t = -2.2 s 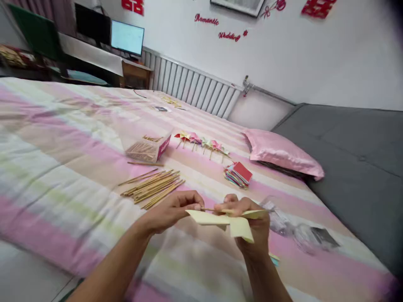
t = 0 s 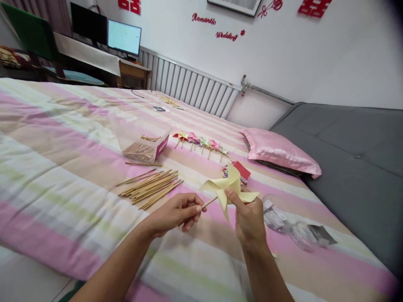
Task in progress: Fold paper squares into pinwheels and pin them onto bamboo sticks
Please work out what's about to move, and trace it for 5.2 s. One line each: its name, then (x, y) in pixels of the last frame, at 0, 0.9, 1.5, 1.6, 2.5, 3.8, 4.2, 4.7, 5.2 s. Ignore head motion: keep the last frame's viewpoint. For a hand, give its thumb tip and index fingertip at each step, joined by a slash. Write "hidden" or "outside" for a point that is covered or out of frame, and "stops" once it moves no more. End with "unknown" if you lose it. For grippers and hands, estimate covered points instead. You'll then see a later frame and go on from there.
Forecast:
pale yellow paper pinwheel on a stick: (228, 190) (218, 177) (217, 174) (217, 174) (216, 175) (227, 187) (226, 185) (220, 181) (219, 181)
left hand: (206, 207)/(203, 212) (199, 194)/(197, 201) (199, 192)/(197, 198) (199, 193)/(198, 198) (196, 192)/(195, 198) (207, 202)/(207, 208) (207, 201)/(205, 207) (202, 195)/(202, 203) (201, 195)/(200, 202)
right hand: (227, 189)/(226, 191) (235, 186)/(236, 185) (213, 193)/(217, 193) (210, 193)/(215, 195) (229, 188)/(232, 187) (226, 188)/(228, 183) (228, 186)/(227, 181) (255, 183)/(250, 171) (248, 186)/(237, 177)

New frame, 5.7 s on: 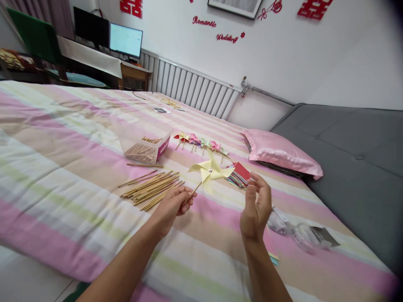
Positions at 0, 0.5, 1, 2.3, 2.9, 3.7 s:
pale yellow paper pinwheel on a stick: (210, 171) (206, 164) (207, 161) (229, 185) (230, 186) (184, 155)
left hand: (194, 194)/(196, 198) (192, 190)/(191, 194) (194, 189)/(191, 190) (208, 201)/(207, 210) (209, 203)/(208, 211) (183, 182)/(183, 187)
right hand: (253, 186)/(252, 173) (249, 186)/(250, 175) (243, 184)/(241, 176) (231, 185)/(231, 176) (229, 186)/(229, 180) (181, 200)/(178, 201)

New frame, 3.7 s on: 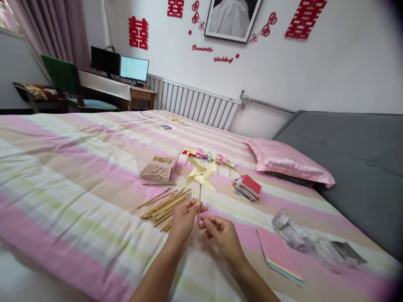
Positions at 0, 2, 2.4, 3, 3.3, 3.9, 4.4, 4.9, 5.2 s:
pale yellow paper pinwheel on a stick: (201, 174) (191, 152) stops
right hand: (204, 219)/(199, 220) (190, 160)/(193, 161) (190, 162)/(192, 163) (232, 228)/(229, 224) (264, 264)/(260, 259) (266, 265)/(264, 266) (267, 263)/(264, 263) (268, 264)/(265, 267) (267, 265)/(264, 267)

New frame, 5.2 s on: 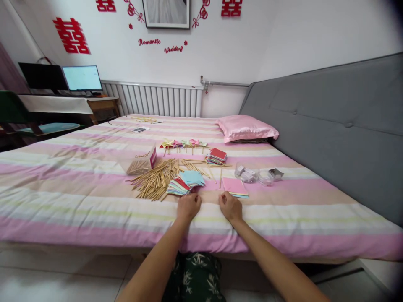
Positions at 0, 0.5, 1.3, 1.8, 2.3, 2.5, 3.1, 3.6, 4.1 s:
thick stack of colored paper squares, light blue and red faces: (186, 183) (184, 184) (182, 179) (208, 174) (208, 187) (208, 188) (221, 146) (209, 155) (213, 152)
left hand: (201, 199)/(197, 197) (198, 198)/(196, 202) (195, 198)/(196, 202) (190, 191)/(190, 187) (210, 185)/(199, 172) (211, 189)/(201, 176) (205, 190)/(198, 182) (203, 195)/(202, 190) (203, 194)/(202, 189)
right hand: (222, 196)/(222, 199) (200, 191)/(195, 176) (188, 180)/(183, 175) (211, 169)/(209, 168) (210, 187)/(208, 176) (207, 193)/(205, 182) (224, 150)/(223, 143) (210, 154)/(212, 150) (215, 158)/(215, 157)

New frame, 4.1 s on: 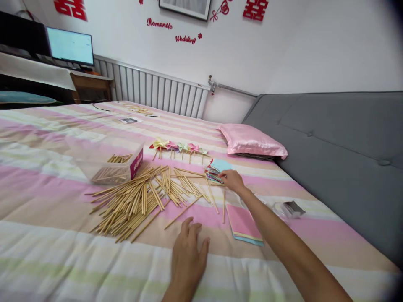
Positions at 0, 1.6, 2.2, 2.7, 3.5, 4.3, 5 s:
bunch of bamboo sticks: hidden (213, 199) (206, 195) (203, 174) (192, 167) (191, 176) (189, 178)
left hand: (202, 237)/(202, 228) (200, 241)/(201, 232) (200, 241)/(202, 231) (199, 242)/(201, 232) (200, 245)/(202, 233) stops
right hand: (221, 176)/(220, 174) (208, 191)/(211, 188) (197, 194)/(199, 191) (198, 176)/(200, 174) (188, 171)/(192, 169) (185, 178)/(189, 177) (185, 178)/(188, 176)

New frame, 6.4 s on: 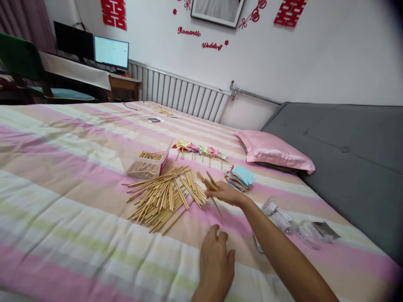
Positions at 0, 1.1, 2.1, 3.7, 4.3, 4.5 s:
bunch of bamboo sticks: (211, 186) (198, 179) (200, 188) (209, 192) (192, 196) (185, 195)
right hand: (204, 194)/(206, 198) (192, 172)/(195, 170) (196, 190)/(198, 188) (199, 185)/(198, 188) (181, 199)/(181, 196) (174, 197)/(174, 195)

